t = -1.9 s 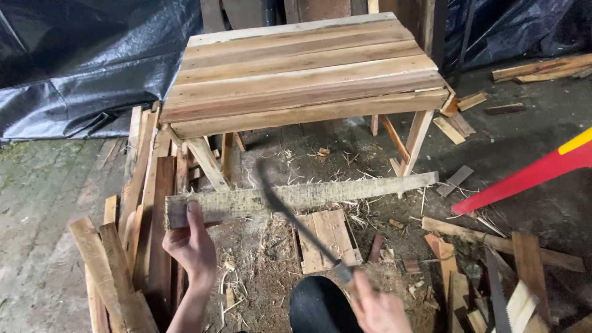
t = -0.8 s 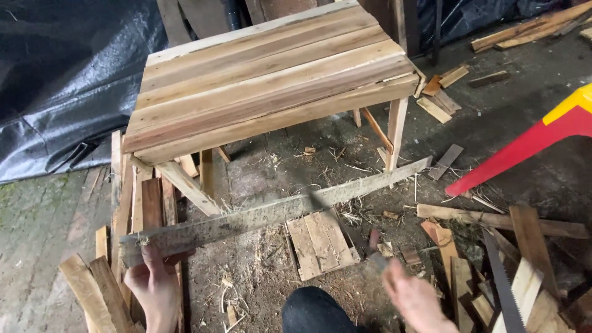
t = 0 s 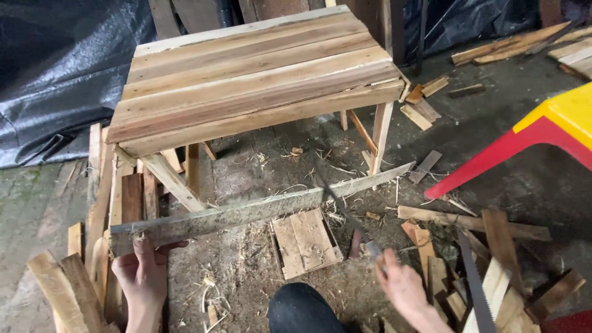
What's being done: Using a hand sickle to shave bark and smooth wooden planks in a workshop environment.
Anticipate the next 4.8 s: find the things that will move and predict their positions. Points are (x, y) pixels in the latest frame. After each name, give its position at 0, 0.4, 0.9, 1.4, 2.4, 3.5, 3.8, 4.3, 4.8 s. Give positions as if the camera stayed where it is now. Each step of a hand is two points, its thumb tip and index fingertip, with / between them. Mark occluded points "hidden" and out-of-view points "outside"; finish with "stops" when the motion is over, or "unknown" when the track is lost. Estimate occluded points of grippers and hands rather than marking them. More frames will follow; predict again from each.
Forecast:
long rough wooden plank with yellow and black face: (266, 207) (267, 207) (267, 206) (265, 204) (254, 216) (256, 210) (254, 207) (260, 208) (256, 215)
curved hand sickle: (347, 217) (377, 211) (372, 215) (281, 219) (310, 244) (267, 246) (382, 235) (381, 237) (342, 265)
left hand: (141, 238)/(160, 241) (137, 238)/(154, 238) (134, 234)/(149, 228) (146, 229)/(155, 225) (165, 236)/(179, 237) (167, 227)/(177, 249) (153, 224)/(168, 247) (160, 227)/(174, 234) (166, 230)/(165, 228)
right hand: (375, 270)/(379, 260) (394, 252)/(396, 251) (395, 255)/(399, 243) (321, 280)/(327, 246) (350, 295)/(356, 284) (328, 291)/(337, 270) (387, 280)/(402, 271) (359, 252)/(365, 236) (231, 212)/(224, 212)

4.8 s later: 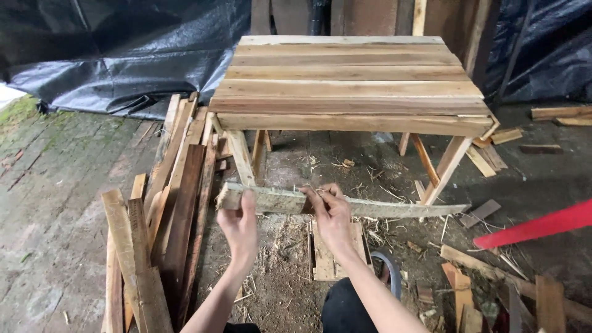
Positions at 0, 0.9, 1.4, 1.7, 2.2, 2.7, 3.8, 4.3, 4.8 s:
long rough wooden plank with yellow and black face: (328, 205) (314, 207) (325, 206) (318, 211) (317, 213) (319, 213) (322, 216) (331, 220) (313, 229)
left hand: (249, 195)/(245, 194) (205, 184)/(198, 195) (227, 182)/(225, 183) (231, 193)/(223, 179) (226, 195)/(221, 182) (222, 194)/(222, 187) (235, 194)/(237, 187) (233, 208)/(253, 207) (125, 281)/(123, 264)
right hand: (309, 195)/(302, 194) (375, 211)/(370, 215) (308, 222)/(304, 224) (278, 208)/(265, 221) (270, 220)/(271, 233) (278, 231)/(289, 246) (295, 215)/(297, 244) (367, 207)/(352, 207) (318, 227)/(318, 210)

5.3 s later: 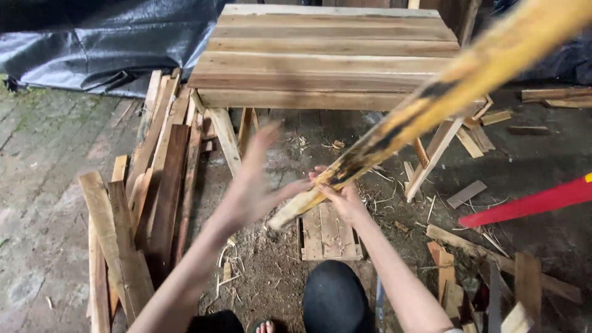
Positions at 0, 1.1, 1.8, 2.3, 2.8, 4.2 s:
long rough wooden plank with yellow and black face: (407, 122) (291, 113) (289, 128) (264, 135) (271, 130) (264, 135)
curved hand sickle: (379, 296) (382, 276) (404, 248) (352, 245) (370, 207) (366, 218)
left hand: (303, 189)/(271, 122) (316, 103)/(269, 82) (301, 110)/(277, 95) (273, 119)/(235, 102) (285, 123)/(264, 112) (283, 124)/(251, 111)
right hand: (315, 188)/(319, 171) (376, 315)/(385, 325) (406, 299)/(418, 293) (360, 278)/(356, 286) (364, 254)/(380, 243) (366, 261)/(367, 275)

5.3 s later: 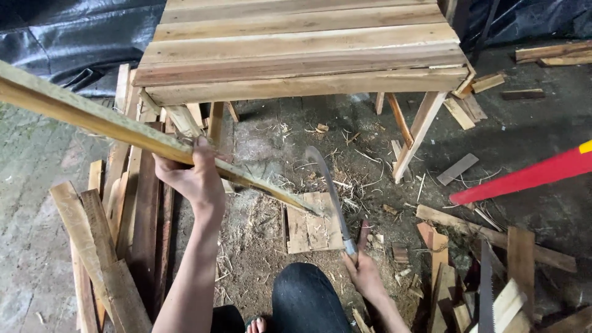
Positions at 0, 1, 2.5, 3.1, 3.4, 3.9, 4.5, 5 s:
long rough wooden plank with yellow and black face: (185, 153) (178, 154) (186, 157) (188, 156) (186, 147) (185, 140) stops
curved hand sickle: (338, 208) (329, 222) (332, 243) (316, 233) (307, 224) (310, 221) (309, 234) (312, 231)
left hand: (202, 142)/(183, 144) (202, 147)/(169, 136) (204, 148)/(181, 149) (210, 144)/(171, 140) (230, 143)/(163, 144) (247, 148)/(180, 162) (248, 155)/(200, 174) (255, 162)/(195, 160)
right hand: (343, 258)/(347, 272) (335, 264)/(341, 276) (345, 278)/(355, 266) (333, 268)/(330, 273) (329, 278)/(332, 265) (329, 289)/(338, 295) (338, 296)/(352, 266) (341, 297)/(350, 276)

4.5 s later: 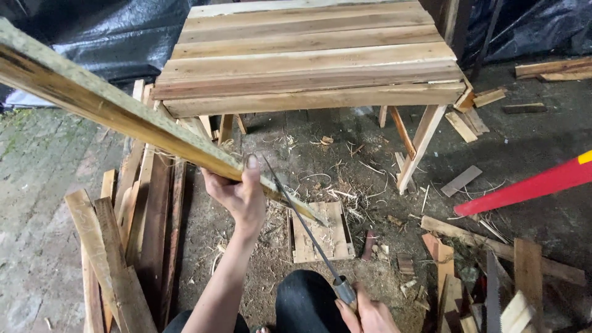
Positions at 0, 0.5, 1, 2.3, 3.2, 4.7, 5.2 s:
long rough wooden plank with yellow and black face: (199, 150) (198, 149) (202, 130) (213, 125) (228, 125) (250, 119) (257, 117)
curved hand sickle: (313, 240) (315, 237) (323, 227) (323, 225) (332, 236) (339, 234) (363, 205)
left hand: (256, 161)/(213, 176) (263, 167)/(209, 164) (267, 157)/(227, 147) (272, 154)/(246, 136) (288, 161)/(279, 144) (303, 154)/(278, 128) (306, 146)/(283, 125)
right hand: (340, 301)/(354, 273) (343, 302)/(352, 282) (346, 290)/(345, 302) (344, 283)/(347, 294) (348, 283)/(348, 277) (355, 285)/(357, 277) (374, 281)/(381, 267)

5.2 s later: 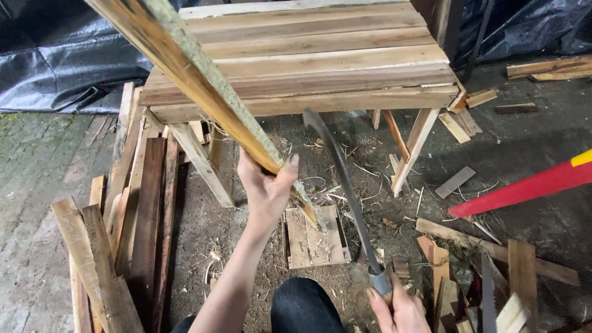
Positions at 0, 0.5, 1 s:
long rough wooden plank with yellow and black face: (242, 130) (209, 144) (165, 182)
curved hand sickle: (356, 213) (345, 228) (350, 239)
left hand: (295, 158)/(271, 137) (263, 158)/(243, 154) (187, 182)/(187, 174)
right hand: (369, 292)/(376, 276) (360, 299)/(366, 287) (366, 303)/(368, 302)

